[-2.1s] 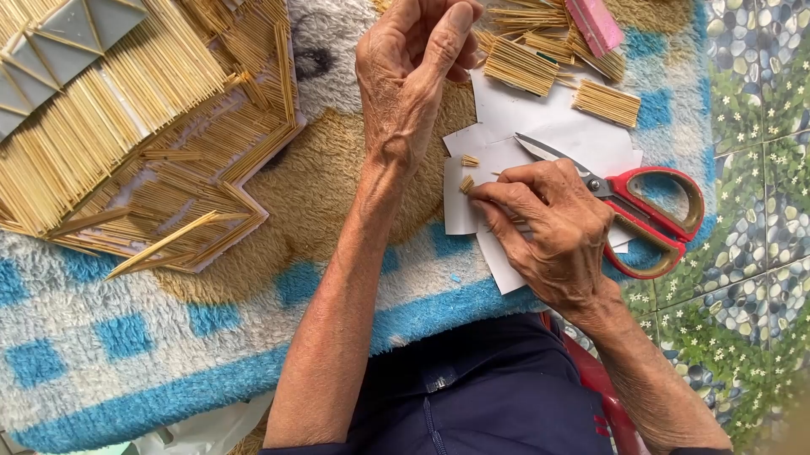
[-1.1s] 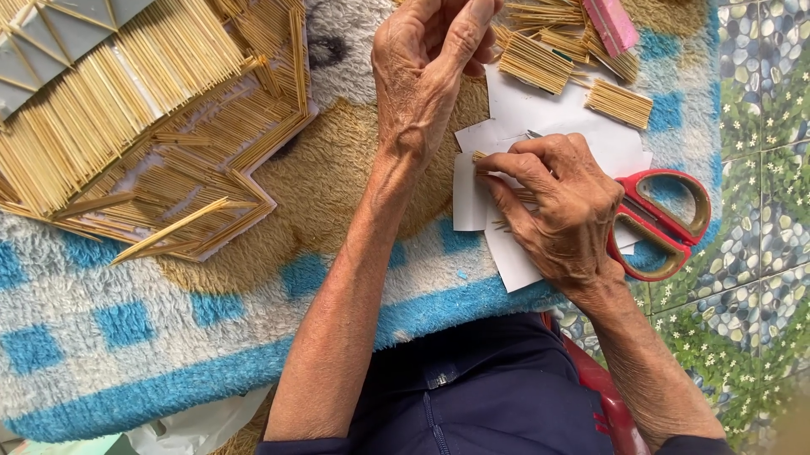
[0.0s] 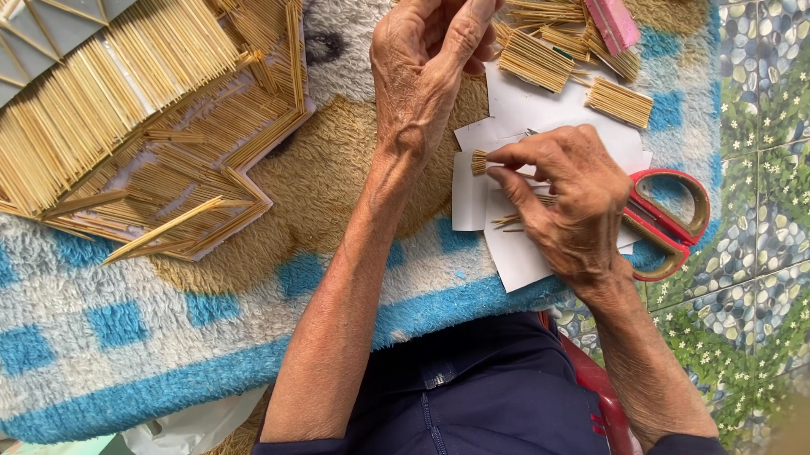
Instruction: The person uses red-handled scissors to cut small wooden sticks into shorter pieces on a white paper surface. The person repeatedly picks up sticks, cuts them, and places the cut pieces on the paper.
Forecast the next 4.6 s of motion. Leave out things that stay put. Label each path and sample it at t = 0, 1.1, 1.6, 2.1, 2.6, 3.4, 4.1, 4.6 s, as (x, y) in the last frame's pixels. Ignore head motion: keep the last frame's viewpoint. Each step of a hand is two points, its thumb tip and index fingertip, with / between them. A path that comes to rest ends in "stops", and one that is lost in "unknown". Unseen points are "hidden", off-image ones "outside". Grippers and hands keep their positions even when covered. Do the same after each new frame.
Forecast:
left hand: outside/(494, 19) (482, 5)/(485, 34) (477, 5)/(484, 41) (478, 6)/(485, 42) (479, 6)/(483, 43) (481, 6)/(486, 46) (484, 6)/(491, 41) (493, 5)/(496, 24)
right hand: (485, 164)/(493, 155) (489, 151)/(488, 153) (498, 150)/(503, 148) (490, 160)/(496, 158) (484, 159)/(496, 159) (493, 155)/(498, 146) (504, 148)/(502, 144) (548, 156)/(554, 160)

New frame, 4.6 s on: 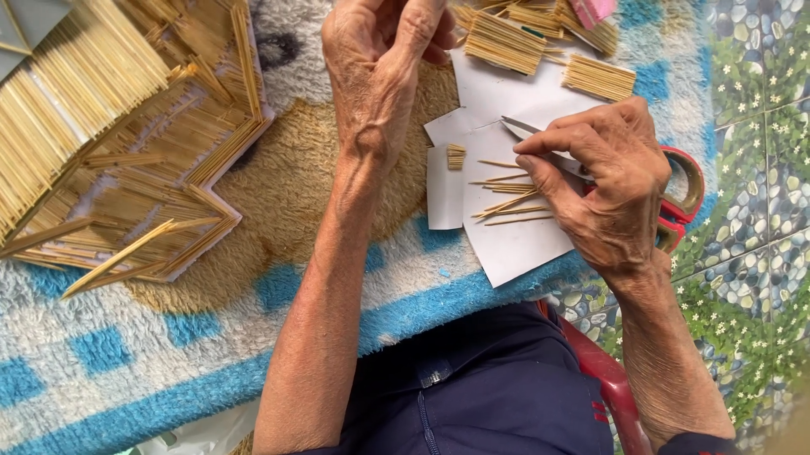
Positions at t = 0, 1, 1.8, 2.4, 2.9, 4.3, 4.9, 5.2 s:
left hand: outside/(443, 10) outside stops
right hand: (519, 145)/(526, 149) (549, 176)/(558, 171) (525, 192)/(529, 193) (557, 167)/(561, 163) (501, 179)/(516, 165) (501, 186)/(507, 177) (506, 209)/(505, 199) (513, 202)/(511, 202)

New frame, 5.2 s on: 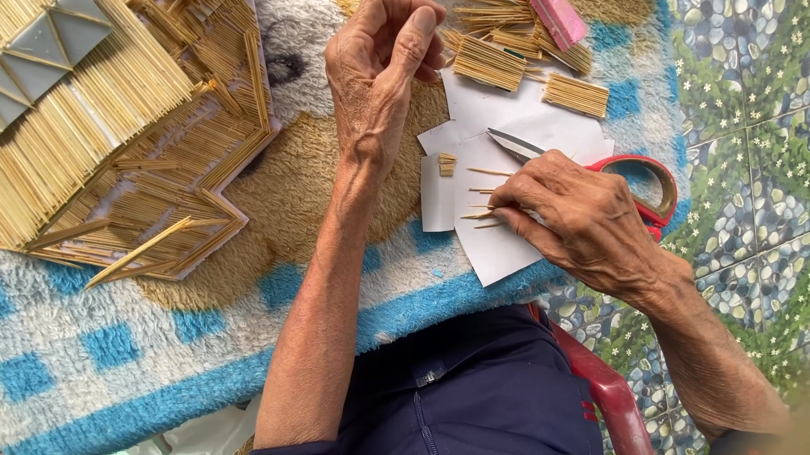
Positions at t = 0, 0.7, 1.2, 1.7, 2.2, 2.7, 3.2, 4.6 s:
small bunch of toothpicks: (497, 206) (536, 87) (491, 37) (484, 41) (468, 42) (463, 56) (459, 43) (473, 38)
left hand: (424, 14)/(440, 18) (460, 45)/(472, 42) (492, 66)/(479, 53) (475, 58)/(467, 60) (470, 53)/(464, 52) (472, 52)/(466, 53) (458, 39)/(455, 36) (470, 28)/(458, 27)
right hand: (499, 205)/(497, 205) (510, 90)/(508, 87) (473, 30)/(475, 29) outside (465, 22)/(479, 3) (463, 32)/(472, 20) (472, 17)/(474, 11) (596, 192)/(590, 185)

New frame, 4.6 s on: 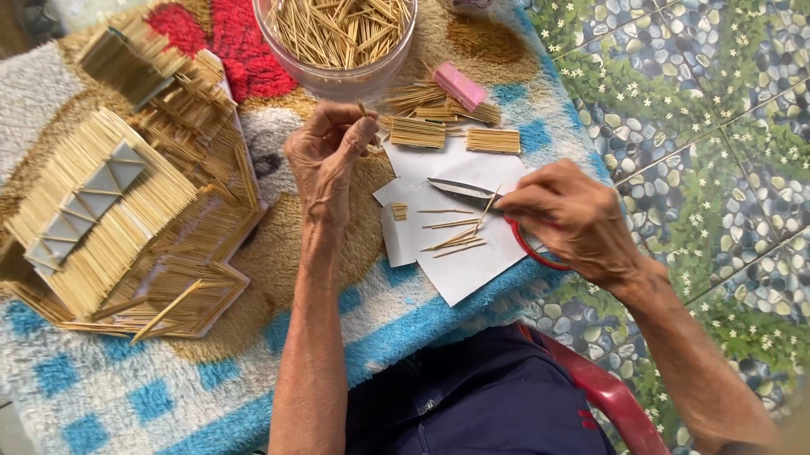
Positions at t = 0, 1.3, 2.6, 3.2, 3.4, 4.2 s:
red-handled scissors: (513, 209) (554, 196) (509, 176) (508, 196) stops
small bunch of toothpicks: (371, 123) (375, 128) (356, 128) (356, 127) (358, 131) (344, 125)
left hand: (373, 115)/(369, 115) (373, 125)/(374, 122) (351, 122)/(351, 119) (350, 125)/(349, 121) (349, 126)/(348, 122) (338, 122)/(335, 119)
right hand: (511, 208)/(501, 204) (587, 239)/(591, 197) (534, 209)/(539, 172) (525, 202)/(534, 176) (415, 161)/(417, 131) (390, 171)/(392, 174)

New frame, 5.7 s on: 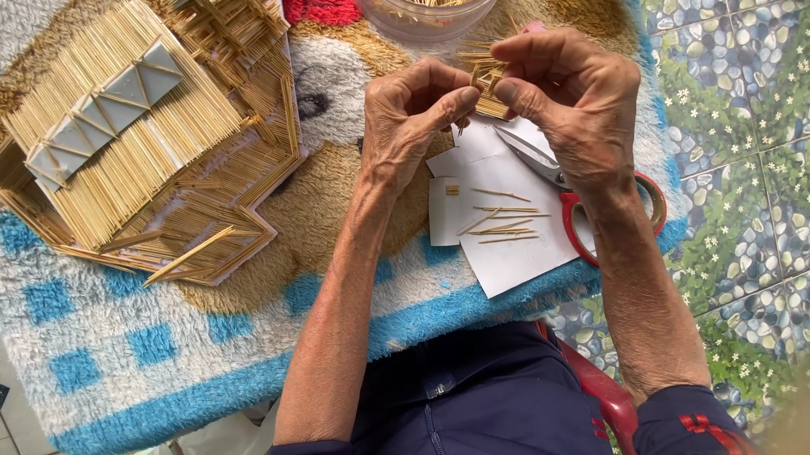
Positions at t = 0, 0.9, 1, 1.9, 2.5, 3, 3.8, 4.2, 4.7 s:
small bunch of toothpicks: (470, 94) (473, 97) (473, 97) (472, 85) (469, 87) (450, 95) (463, 109) (457, 109) (463, 88)
small bundle of toothpick tips: hidden hidden hidden hidden (487, 71) (475, 161) stops
left hand: (479, 92)/(474, 93) (482, 95)/(481, 98) (481, 95)/(480, 96) (473, 88)/(467, 95) (469, 92)/(462, 96) (457, 94)/(457, 100) (455, 101)/(461, 99) (452, 98)/(456, 102) (464, 86)/(459, 90)
right hand: (493, 83)/(500, 52) (480, 77)/(486, 67) (482, 77)/(488, 67) (484, 74)/(497, 60) (484, 74)/(498, 62) (481, 138)/(487, 134) (486, 95)/(484, 95) (476, 89)/(484, 101) (478, 74)/(484, 85)

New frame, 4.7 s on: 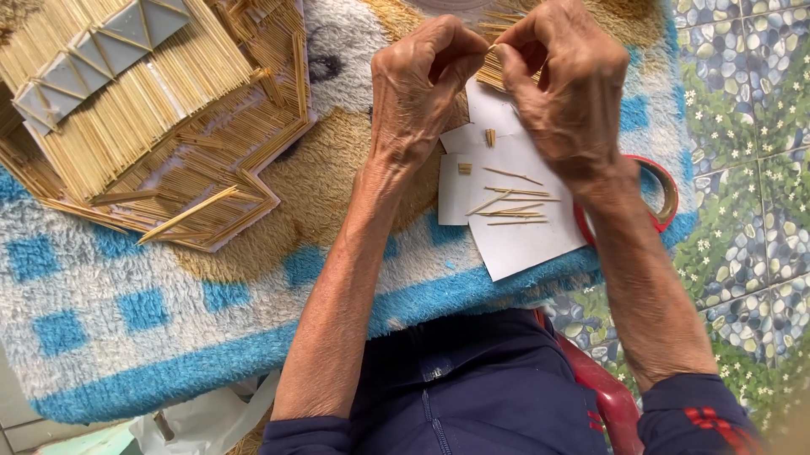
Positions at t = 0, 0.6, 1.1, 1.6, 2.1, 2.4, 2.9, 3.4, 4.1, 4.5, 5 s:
small bunch of toothpicks: (486, 53) (504, 93) (495, 80) (494, 39) (501, 57) (503, 71) (504, 76) (506, 75) (503, 68) (505, 71) (497, 79)
left hand: (488, 52)/(483, 54) (500, 98)/(497, 95) (481, 71)/(480, 74) (492, 44)/(482, 47) (499, 68)/(502, 60) (500, 81)/(500, 74) (502, 81)/(495, 84) stops
right hand: (502, 40)/(508, 52) (510, 84)/(519, 77) (517, 56)/(522, 65) (507, 82)/(512, 88) (507, 106)/(507, 104) (510, 114)/(516, 108) (526, 92)/(534, 87) (529, 59)/(541, 54) (521, 56)/(530, 52) (521, 50)/(530, 47) (500, 56)/(504, 62)

